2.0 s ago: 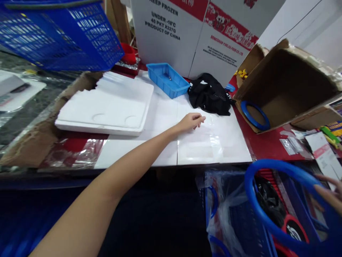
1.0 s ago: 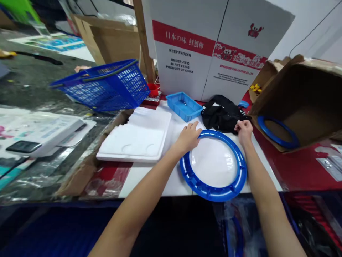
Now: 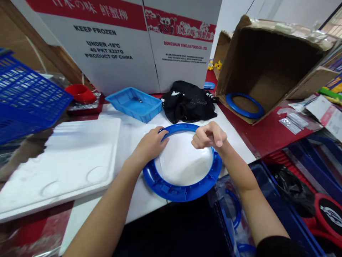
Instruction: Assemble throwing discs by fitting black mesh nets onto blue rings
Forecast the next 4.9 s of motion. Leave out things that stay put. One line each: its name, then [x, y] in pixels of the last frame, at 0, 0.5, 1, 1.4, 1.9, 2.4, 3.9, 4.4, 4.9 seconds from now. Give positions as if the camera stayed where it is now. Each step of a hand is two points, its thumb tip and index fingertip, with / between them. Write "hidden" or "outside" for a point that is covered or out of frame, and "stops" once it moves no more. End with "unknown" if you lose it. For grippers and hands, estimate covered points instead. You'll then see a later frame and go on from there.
blue plastic ring: [182, 162] [182, 162] [181, 162] [182, 162] [179, 158] [179, 167] [177, 160] [178, 160] [175, 159]
black mesh net with white logo: hidden hidden hidden hidden hidden [203, 106] [179, 154] [179, 156] [177, 157]
left hand: [167, 138]/[169, 133] [168, 139]/[169, 133] [170, 141]/[169, 133] [169, 140]/[169, 133] [161, 137]/[159, 135] [163, 139]/[162, 125] [182, 170]/[185, 146] [183, 155]/[177, 147] [185, 166]/[188, 149]
right hand: [221, 144]/[221, 145] [226, 155]/[225, 149] [228, 150]/[224, 145] [215, 130]/[210, 127] [205, 105]/[212, 108] [223, 100]/[220, 100] [190, 131]/[186, 122] [189, 133]/[185, 124] [192, 140]/[182, 126]

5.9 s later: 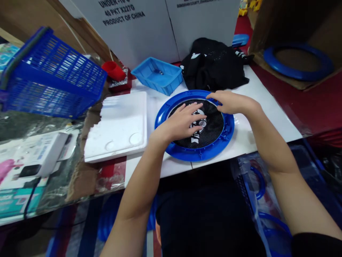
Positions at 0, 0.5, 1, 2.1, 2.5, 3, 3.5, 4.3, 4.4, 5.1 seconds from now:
blue plastic ring: [194, 126] [199, 131] [200, 133] [202, 136] [201, 137] [202, 137] stops
black mesh net with white logo: [197, 124] [199, 130] [200, 131] [202, 134] [201, 133] [201, 133] [200, 134] [201, 131] stops
left hand: [202, 128]/[207, 119] [212, 128]/[204, 110] [206, 139]/[207, 118] [192, 113]/[191, 112] [188, 116]/[193, 114] [190, 109]/[193, 108] [188, 108]/[194, 108] [191, 106]/[197, 105] stops
right hand: [215, 111]/[206, 101] [222, 114]/[212, 100] [219, 113]/[208, 101] [205, 107]/[201, 106] [201, 108]/[198, 111] [202, 109]/[195, 108] [200, 108]/[192, 105] [204, 103]/[198, 105] [204, 102]/[198, 104] [205, 101]/[198, 102]

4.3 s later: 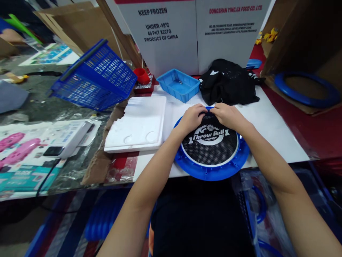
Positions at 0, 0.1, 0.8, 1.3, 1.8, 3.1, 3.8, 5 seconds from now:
blue plastic ring: [211, 143] [211, 144] [211, 143] [211, 143] [209, 143] [207, 144] [207, 144] [214, 173]
black mesh net with white logo: [210, 138] [210, 139] [210, 136] [210, 136] [210, 137] [204, 141] [205, 141] [215, 166]
left hand: [204, 114]/[209, 114] [204, 114]/[209, 113] [203, 114]/[209, 112] [201, 116]/[209, 113] [214, 157]/[217, 157] [208, 171]/[212, 174] [208, 172]/[213, 176] [225, 196]/[225, 192]
right hand: [216, 113]/[210, 114] [217, 112]/[210, 113] [218, 111]/[210, 111] [218, 111]/[209, 111] [216, 111]/[208, 109] [218, 171]/[215, 175] [219, 172]/[217, 178] [223, 137]/[217, 139]

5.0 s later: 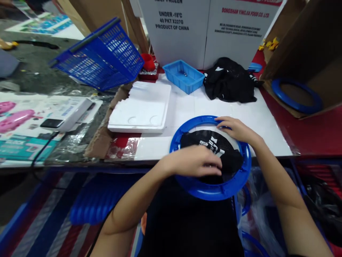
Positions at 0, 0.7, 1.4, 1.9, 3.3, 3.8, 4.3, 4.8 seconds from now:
blue plastic ring: [211, 158] [208, 156] [208, 155] [208, 155] [212, 132] [212, 132] [216, 136] [216, 156]
black mesh net with white logo: [212, 151] [210, 145] [210, 143] [210, 142] [213, 130] [213, 130] [217, 134] [216, 152]
left hand: [220, 173]/[219, 172] [213, 124]/[212, 124] [210, 120]/[208, 121] [207, 119]/[207, 119] [209, 155]/[210, 159] [207, 156]/[209, 160] [205, 139]/[206, 136] [208, 137]/[207, 126]
right hand: [221, 128]/[216, 130] [219, 121]/[217, 123] [218, 116]/[218, 116] [219, 117]/[214, 118] [218, 160]/[211, 162] [219, 158]/[214, 160] [215, 165]/[210, 169] [220, 134]/[219, 127]

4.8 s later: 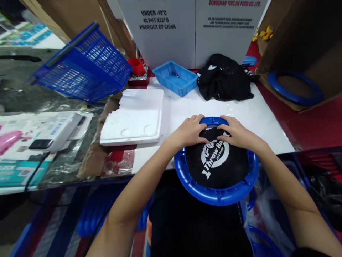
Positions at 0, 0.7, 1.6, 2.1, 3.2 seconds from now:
blue plastic ring: [216, 161] [215, 156] [212, 155] stops
black mesh net with white logo: [216, 156] [215, 149] [213, 149] stops
left hand: [207, 141]/[205, 130] [199, 120]/[197, 122] [198, 121]/[197, 120] [198, 121]/[198, 122] [201, 121]/[200, 117]
right hand: [220, 136]/[217, 129] [221, 122]/[222, 122] [221, 119]/[223, 122] [223, 119]/[223, 123] [213, 120]/[215, 120]

